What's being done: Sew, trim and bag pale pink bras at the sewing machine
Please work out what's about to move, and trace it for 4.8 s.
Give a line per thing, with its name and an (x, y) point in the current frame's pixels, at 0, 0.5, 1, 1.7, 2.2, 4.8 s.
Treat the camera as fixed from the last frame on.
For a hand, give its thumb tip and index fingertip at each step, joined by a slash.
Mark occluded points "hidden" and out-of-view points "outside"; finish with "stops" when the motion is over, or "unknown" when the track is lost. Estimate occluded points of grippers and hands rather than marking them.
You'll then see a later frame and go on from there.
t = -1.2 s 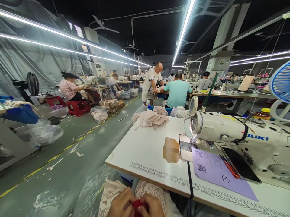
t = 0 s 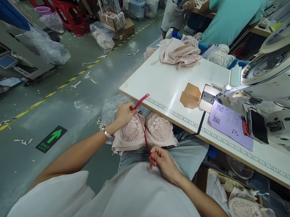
red fabric ribbon: (145, 131) (148, 137) (148, 140) (149, 136) (148, 137) (161, 131)
left hand: (137, 109)/(132, 111) (143, 114)/(138, 116) (139, 134)/(143, 136) (147, 129)/(147, 134) (149, 137)/(144, 139) unknown
right hand: (151, 152)/(154, 158) (157, 159)/(157, 161) (165, 155)/(165, 163) (162, 139)/(158, 144) (151, 139)/(149, 136) (252, 130)/(244, 126)

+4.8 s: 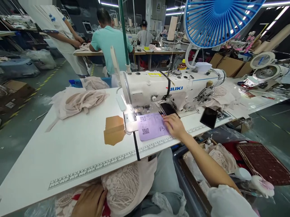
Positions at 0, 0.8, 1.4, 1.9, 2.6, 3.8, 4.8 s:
purple paper ticket with QR codes: (153, 127) (160, 132) (161, 137) (157, 128) (166, 125) (175, 124) (175, 124)
black smartphone: (169, 110) (169, 110) (171, 111) (171, 113) (171, 116) stops
pale pink lace bra: (78, 102) (78, 102) (78, 102) (78, 102) (78, 102) (80, 102) (54, 112)
right hand: (165, 122)/(162, 121) (157, 147)/(156, 133) (173, 121)/(180, 116) (173, 120)/(179, 115) (172, 124)/(179, 118) (135, 133)/(133, 135) (128, 137)/(125, 136)

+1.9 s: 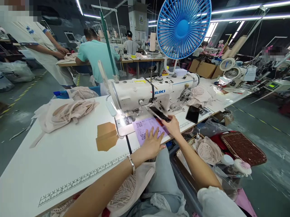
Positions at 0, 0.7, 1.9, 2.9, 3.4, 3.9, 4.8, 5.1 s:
purple paper ticket with QR codes: (149, 130) (157, 126) (164, 124) stops
pale pink lace bra: (64, 113) (64, 113) (67, 113) (41, 125) (3, 142) (12, 112) (77, 143) (77, 140)
left hand: (165, 145)/(164, 133) (144, 146)/(147, 144) (57, 127)/(53, 128) unknown
right hand: (162, 120)/(167, 115) (161, 124)/(168, 118) (127, 137)/(125, 138) (121, 140)/(117, 140) (99, 133)/(105, 116) (100, 139)/(108, 142) (128, 132)/(128, 136) (131, 129)/(132, 134)

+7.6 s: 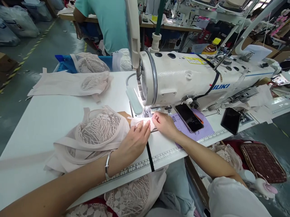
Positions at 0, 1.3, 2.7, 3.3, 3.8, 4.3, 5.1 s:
pale pink lace bra: (96, 134) (97, 135) (100, 134) (112, 142) (115, 141) stops
left hand: (143, 134)/(150, 127) (150, 137)/(153, 126) (157, 140)/(149, 136) (136, 113)/(135, 117) (140, 109)/(136, 114) stops
right hand: (153, 118)/(154, 121) (154, 119)/(155, 122) (154, 122)/(149, 121) (160, 121)/(147, 118) (164, 121)/(148, 118) (163, 119)/(148, 116) (162, 119)/(148, 115)

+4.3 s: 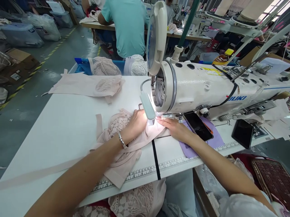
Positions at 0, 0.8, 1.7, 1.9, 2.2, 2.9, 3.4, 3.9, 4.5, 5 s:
pale pink lace bra: (123, 143) (122, 144) (122, 144) (118, 145) (108, 135) (99, 131) (99, 131) (98, 129) stops
left hand: (148, 113)/(145, 119) (148, 113)/(144, 118) (146, 113)/(147, 118) (157, 135)/(159, 129) (141, 131)/(147, 131) (146, 128)/(152, 126) (150, 130)/(153, 130) (147, 132)/(153, 126) (149, 134)/(154, 126) (149, 134)/(153, 126)
right hand: (171, 126)/(156, 121) (169, 125)/(155, 120) (170, 126)/(156, 119) (168, 125)/(155, 119) (163, 127)/(157, 122) (160, 128)/(156, 125) (164, 127)/(159, 128) (167, 129)/(157, 130) stops

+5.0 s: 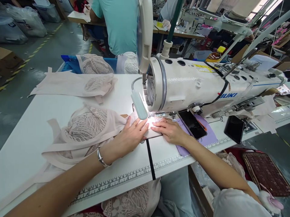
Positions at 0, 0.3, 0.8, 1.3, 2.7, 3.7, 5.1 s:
pale pink lace bra: (86, 131) (86, 132) (85, 131) (84, 129) (85, 131) (92, 113) (62, 124)
left hand: (143, 134)/(148, 125) (143, 132)/(148, 125) (144, 128)/(146, 125) (146, 124)/(146, 121) (140, 122)/(139, 121) (101, 98)/(95, 86) (11, 144)/(32, 121)
right hand: (162, 128)/(152, 129) (162, 127)/(151, 127) (162, 126)/(150, 124) (161, 124)/(149, 121) (160, 121)/(155, 115) (160, 122)/(153, 115) (126, 174)/(119, 143)

